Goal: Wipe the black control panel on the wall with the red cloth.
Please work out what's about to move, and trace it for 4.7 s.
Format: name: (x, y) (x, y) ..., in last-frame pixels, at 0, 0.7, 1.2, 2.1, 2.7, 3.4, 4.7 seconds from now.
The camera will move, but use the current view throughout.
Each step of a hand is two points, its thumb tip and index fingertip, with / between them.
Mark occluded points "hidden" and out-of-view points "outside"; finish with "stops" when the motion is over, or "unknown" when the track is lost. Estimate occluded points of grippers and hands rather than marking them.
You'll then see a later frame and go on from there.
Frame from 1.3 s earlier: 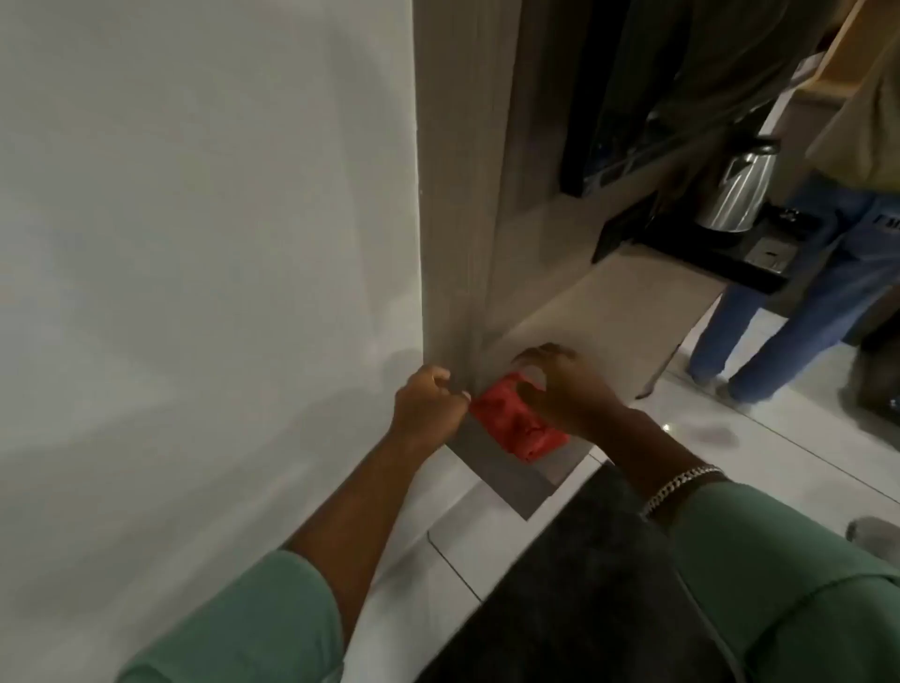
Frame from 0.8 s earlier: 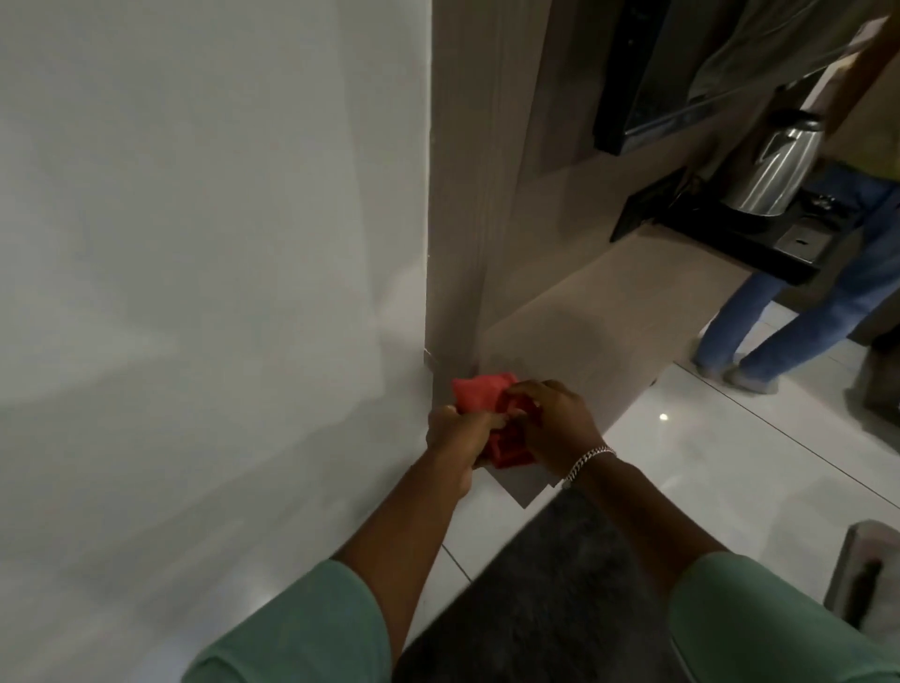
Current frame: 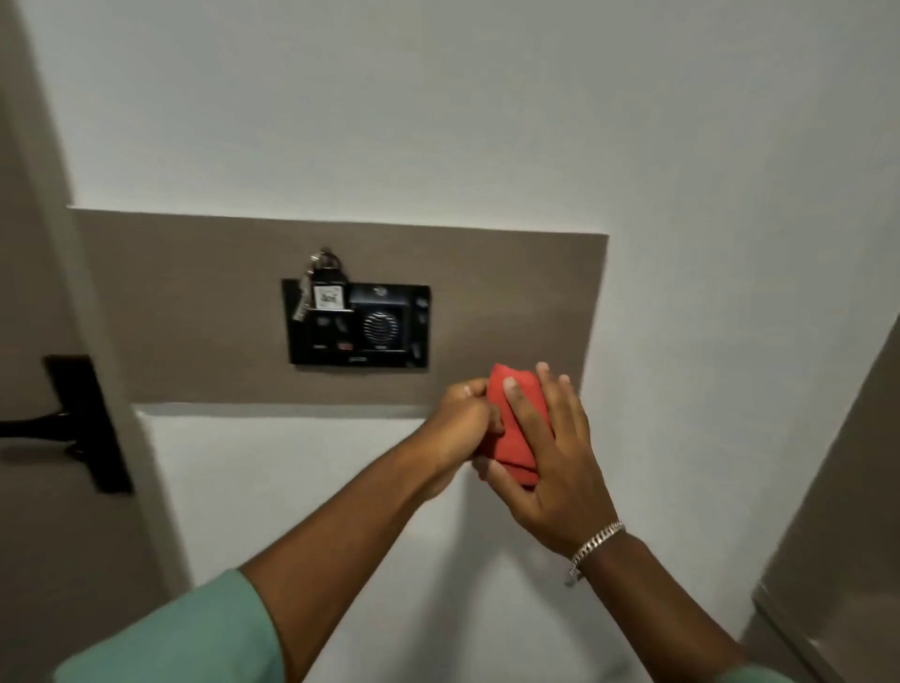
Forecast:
red cloth: (515, 423) (381, 320) (388, 331) (380, 328) (371, 304) (379, 327) (318, 330)
left hand: (483, 430)/(514, 397) (284, 334)/(288, 266) (279, 329)/(275, 264) (280, 326)/(258, 257) stops
right hand: (470, 450)/(498, 372) (355, 335)/(395, 286) (381, 340)/(400, 297) (369, 342)/(392, 295) (361, 307)/(387, 263) (377, 336)/(418, 301) (307, 343)/(331, 292)

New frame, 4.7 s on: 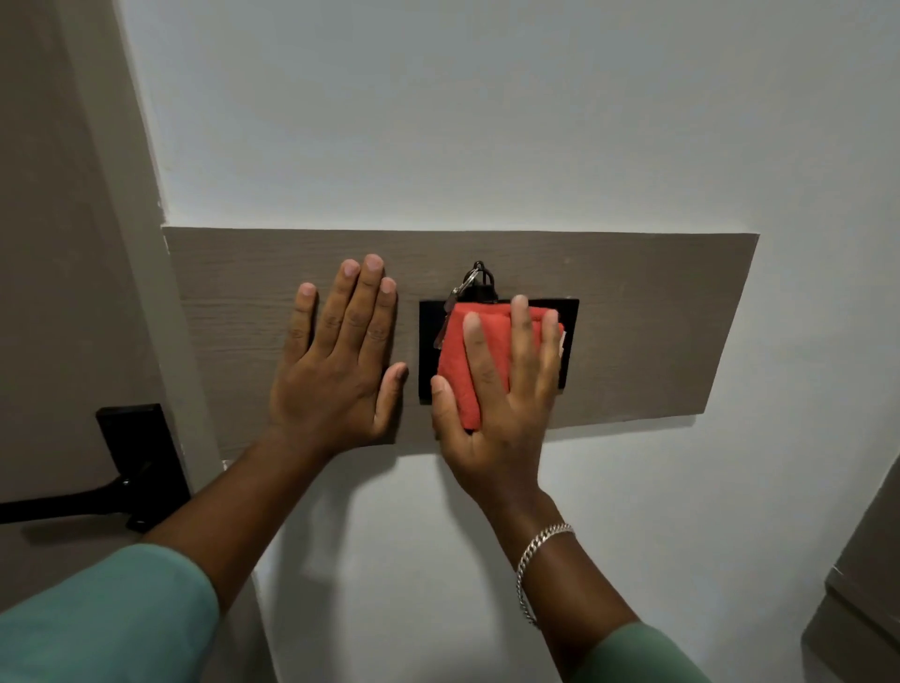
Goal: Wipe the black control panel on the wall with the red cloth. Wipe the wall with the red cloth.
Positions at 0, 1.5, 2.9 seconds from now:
red cloth: (495, 360) (565, 374) outside
left hand: (397, 355)/(380, 274) (466, 418)/(456, 386) outside
right hand: (445, 373)/(484, 312) (554, 369)/(551, 315) outside

